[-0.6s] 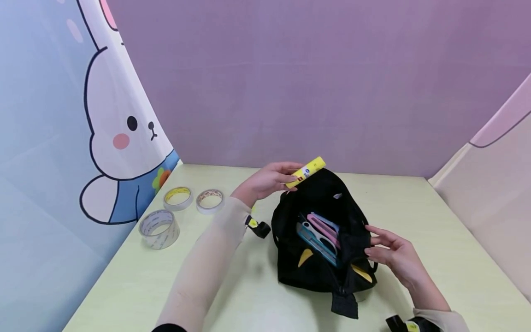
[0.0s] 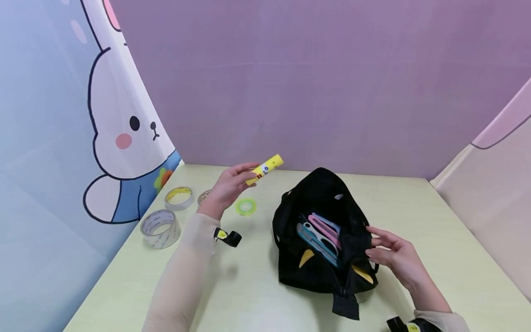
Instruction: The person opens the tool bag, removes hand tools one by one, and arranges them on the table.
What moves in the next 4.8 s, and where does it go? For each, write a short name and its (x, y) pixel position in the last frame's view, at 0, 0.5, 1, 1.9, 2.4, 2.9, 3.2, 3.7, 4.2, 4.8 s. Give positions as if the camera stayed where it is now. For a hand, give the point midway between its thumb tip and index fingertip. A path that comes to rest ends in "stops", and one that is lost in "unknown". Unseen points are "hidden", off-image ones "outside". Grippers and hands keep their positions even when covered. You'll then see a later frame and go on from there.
yellow glue stick: (265, 170) (239, 182) (220, 198) (195, 218) (199, 224) stops
left hand: (256, 170) (229, 180) (211, 186) (192, 210) (197, 218) (197, 213) (196, 209) (203, 186) (237, 166) (290, 153)

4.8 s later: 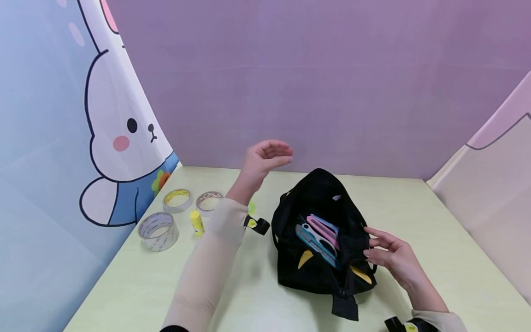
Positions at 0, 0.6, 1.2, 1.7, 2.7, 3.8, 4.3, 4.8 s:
light blue scissors: (327, 224) (327, 224) (327, 224) (327, 224) (331, 233) (325, 239) (322, 238) (321, 231)
left hand: (288, 154) (333, 183) (334, 208) (327, 215) (325, 232) (325, 240) (322, 239) (319, 232)

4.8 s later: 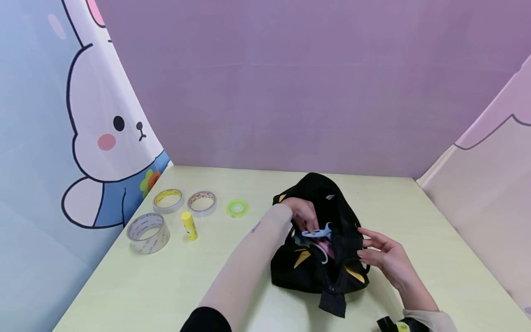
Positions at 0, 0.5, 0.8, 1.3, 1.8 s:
light blue scissors: (317, 233) (315, 226) (319, 217) (322, 201) (308, 191)
left hand: (314, 234) (308, 226) (310, 218) (311, 203) (293, 190)

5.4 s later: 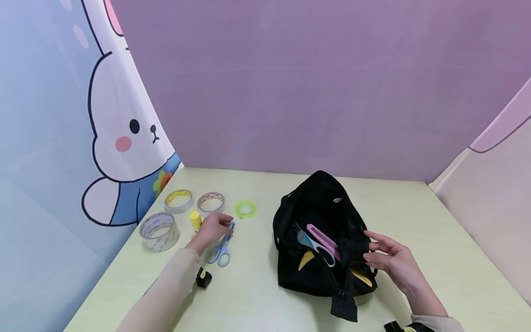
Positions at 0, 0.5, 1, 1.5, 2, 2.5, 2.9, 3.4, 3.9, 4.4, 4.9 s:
pink utility knife: (324, 242) (324, 242) (324, 242) (324, 242) (324, 242) (324, 242) (324, 242) (326, 241) (326, 241) (327, 237) (329, 231)
left hand: (230, 226) (239, 206) (263, 182) (303, 160) (333, 178) (328, 213) (315, 224) (309, 230) (313, 237) (316, 232) (321, 222)

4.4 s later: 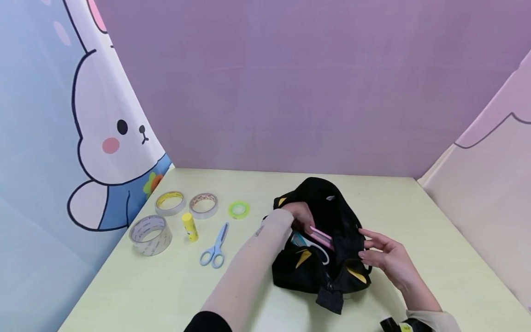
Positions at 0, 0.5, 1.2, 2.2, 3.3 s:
pink utility knife: (321, 237) (323, 231) (324, 229) (292, 194) (246, 227)
left hand: (310, 232) (315, 222) (328, 206) (288, 162) (250, 196)

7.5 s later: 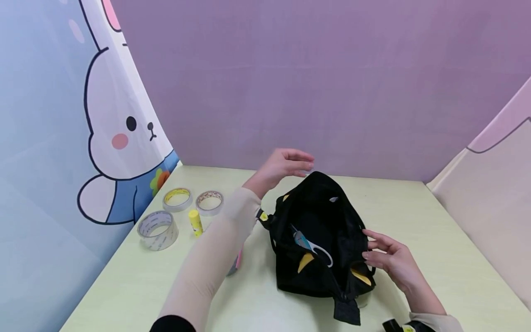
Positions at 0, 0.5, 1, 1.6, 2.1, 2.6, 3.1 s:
teal utility knife: (303, 241) (303, 241) (303, 241) (303, 241) (304, 243) (315, 251) (319, 243)
left hand: (311, 165) (335, 199) (325, 225) (305, 237) (303, 242) (306, 239) (307, 237)

